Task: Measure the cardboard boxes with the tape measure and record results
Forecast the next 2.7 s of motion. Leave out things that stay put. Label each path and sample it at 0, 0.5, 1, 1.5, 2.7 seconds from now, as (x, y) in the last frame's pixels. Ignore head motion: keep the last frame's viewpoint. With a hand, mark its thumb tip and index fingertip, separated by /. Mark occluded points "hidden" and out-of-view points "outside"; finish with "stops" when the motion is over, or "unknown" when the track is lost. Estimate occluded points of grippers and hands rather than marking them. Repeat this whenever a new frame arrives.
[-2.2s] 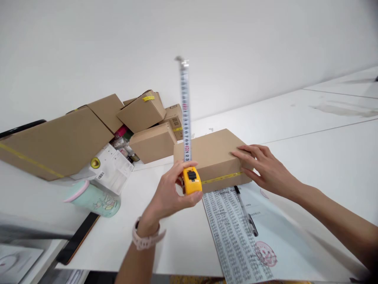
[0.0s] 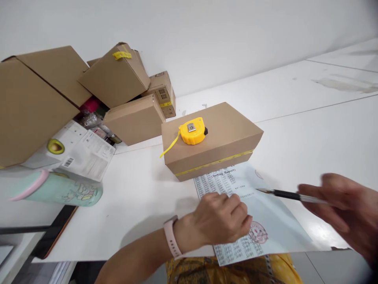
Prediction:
black and clear pen: (295, 196) (269, 179) (266, 173) stops
left hand: (247, 219)/(241, 212) (251, 224)/(239, 198) stops
right hand: (321, 228)/(308, 233) (235, 177)/(237, 178) (234, 177)/(235, 176) (236, 180)/(243, 186) (235, 180)/(244, 186)

